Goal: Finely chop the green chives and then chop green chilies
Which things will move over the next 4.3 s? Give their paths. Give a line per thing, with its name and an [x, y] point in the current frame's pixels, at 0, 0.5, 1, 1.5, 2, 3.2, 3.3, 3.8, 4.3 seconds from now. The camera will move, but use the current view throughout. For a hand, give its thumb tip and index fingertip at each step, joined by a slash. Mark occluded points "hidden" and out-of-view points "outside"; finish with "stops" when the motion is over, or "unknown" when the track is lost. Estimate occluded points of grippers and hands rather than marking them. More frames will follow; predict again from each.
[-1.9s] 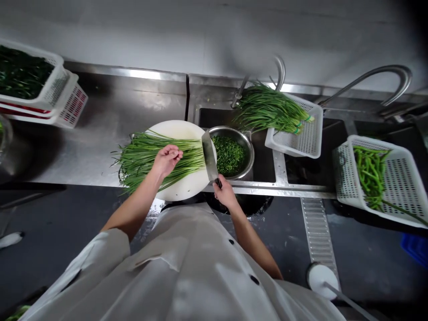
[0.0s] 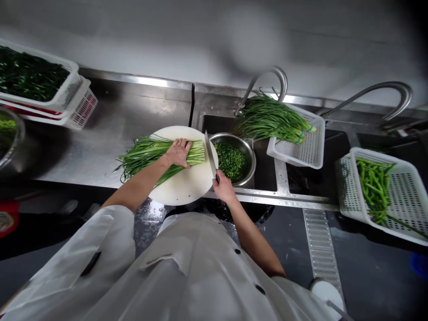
steel cleaver with black handle: [211, 156] [208, 156] [210, 157] [206, 156] [203, 147] [200, 155] [197, 149] [199, 159] [196, 146]
bunch of green chives: [160, 157] [160, 166] [156, 162] stops
left hand: [189, 167]/[190, 141] [191, 176]/[191, 151] [191, 172]/[189, 148] [191, 171]/[190, 148] [191, 171]/[190, 148] [192, 171]/[190, 148] [192, 170]/[190, 148] [192, 170]/[189, 148] [191, 173]/[189, 145]
right hand: [213, 180]/[212, 172] [214, 178]/[213, 173] [214, 185]/[216, 182] [212, 183]/[213, 182] [207, 172]/[210, 170] [205, 180]/[206, 177] [202, 173]/[204, 170] [207, 185]/[209, 183] [200, 170]/[205, 165]

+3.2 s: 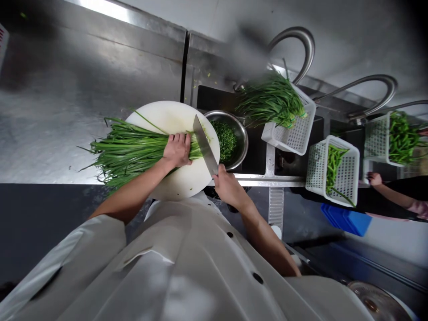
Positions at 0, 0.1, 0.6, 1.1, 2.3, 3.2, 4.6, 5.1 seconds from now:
steel cleaver with black handle: [206, 147] [200, 138] [206, 152] [197, 134] [205, 157] [201, 151] [188, 133] [184, 132]
left hand: [192, 161]/[188, 134] [192, 161]/[188, 134] [191, 161]/[187, 134] [191, 165]/[187, 130] [186, 164]/[182, 132] [187, 162]/[182, 134] [187, 163]/[181, 132] [171, 173]/[164, 137]
right hand: [213, 177]/[213, 172] [206, 167]/[207, 162] [218, 184]/[218, 180] [204, 163]/[207, 156] [216, 188]/[216, 182] [210, 180]/[210, 177] [194, 163]/[196, 159] [194, 167]/[192, 162]

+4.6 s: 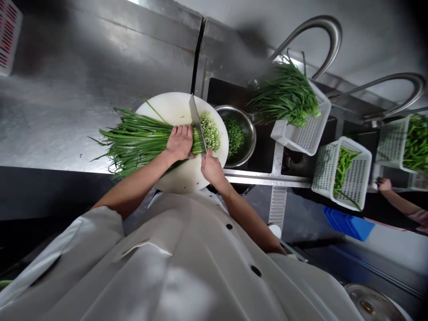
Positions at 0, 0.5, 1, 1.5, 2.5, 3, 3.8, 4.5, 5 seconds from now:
steel cleaver with black handle: [198, 126] [194, 125] [199, 126] [208, 142] [206, 136] [191, 124] [192, 126] [191, 136] [197, 147]
bunch of green chives: [147, 142] [151, 145] [150, 139] [152, 149] [148, 149] [146, 149] stops
left hand: [195, 157]/[191, 125] [178, 166]/[174, 129] [179, 155]/[176, 124] [183, 161]/[178, 131] stops
right hand: [202, 157]/[204, 153] [202, 162]/[200, 156] [206, 156]/[207, 151] [216, 174]/[216, 169] [216, 171]/[217, 165] [202, 156]/[204, 151] [202, 157]/[203, 153] [202, 164]/[203, 160] [213, 178]/[214, 173]

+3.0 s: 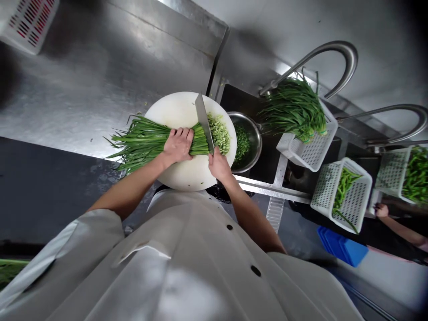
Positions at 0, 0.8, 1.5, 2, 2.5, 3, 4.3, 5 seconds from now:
steel cleaver with black handle: [205, 123] [205, 126] [204, 135] [208, 145] [200, 124] [206, 147] [204, 142] [201, 137]
left hand: [193, 156]/[193, 131] [194, 156]/[193, 131] [193, 156]/[192, 130] [193, 156]/[190, 130] [193, 159]/[190, 126] [189, 158]/[186, 129] [189, 156]/[183, 130] [184, 160]/[179, 127]
right hand: [211, 155]/[212, 151] [211, 157]/[211, 153] [211, 163]/[211, 159] [220, 178]/[221, 174] [205, 156]/[208, 152] [214, 178]/[215, 174] [215, 177]/[217, 172] [210, 173]/[213, 167]

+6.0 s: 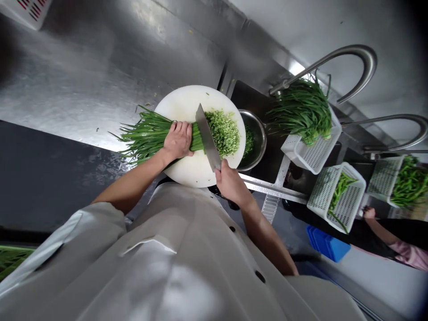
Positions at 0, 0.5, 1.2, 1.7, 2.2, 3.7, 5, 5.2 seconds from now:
steel cleaver with black handle: [208, 139] [210, 133] [205, 123] [196, 119] [205, 142] [199, 142] [194, 130] [192, 144]
bunch of green chives: [160, 136] [162, 137] [159, 138] [159, 138] [160, 140] [157, 142] [156, 144] [155, 145]
left hand: [194, 152]/[192, 124] [190, 158]/[186, 119] [191, 152]/[186, 121] [191, 153]/[187, 124] [186, 155]/[179, 123] [185, 154]/[176, 125] [182, 158]/[171, 125] [182, 156]/[172, 127]
right hand: [214, 169]/[215, 165] [217, 172]/[219, 165] [211, 160]/[213, 155] [204, 156]/[205, 152] [217, 178]/[218, 172] [213, 178]/[215, 167] [205, 167]/[207, 160] [206, 177]/[207, 169]

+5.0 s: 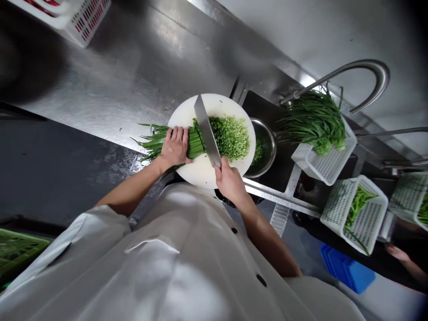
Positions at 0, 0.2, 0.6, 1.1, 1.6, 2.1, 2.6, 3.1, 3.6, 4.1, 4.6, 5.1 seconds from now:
steel cleaver with black handle: [207, 132] [205, 144] [201, 126] [217, 143] [205, 129] [211, 149] [213, 144] [202, 132] [199, 137] [205, 157] [203, 140] [213, 158]
bunch of green chives: [171, 144] [170, 145] [172, 147] [180, 148] [177, 149] [177, 150] [177, 151] [176, 151] [175, 150] [174, 152] [177, 154] [179, 154]
left hand: [194, 158]/[186, 128] [194, 156]/[187, 129] [195, 159]/[192, 134] [197, 162]/[192, 133] [199, 162]/[194, 137] [199, 161]/[193, 137] [200, 163]/[190, 135] [200, 162]/[190, 135] [198, 161]/[189, 138] [195, 163]/[185, 138] [197, 161]/[191, 140] [198, 161]/[189, 140]
right hand: [216, 167]/[218, 161] [216, 176]/[217, 169] [210, 155]/[212, 149] [226, 176]/[228, 170] [213, 161]/[215, 157] [221, 178]/[221, 172] [225, 179]/[226, 172] [212, 162]/[213, 157] [210, 168]/[211, 163] [218, 186]/[219, 180] [215, 164]/[216, 160] [226, 188]/[226, 181]

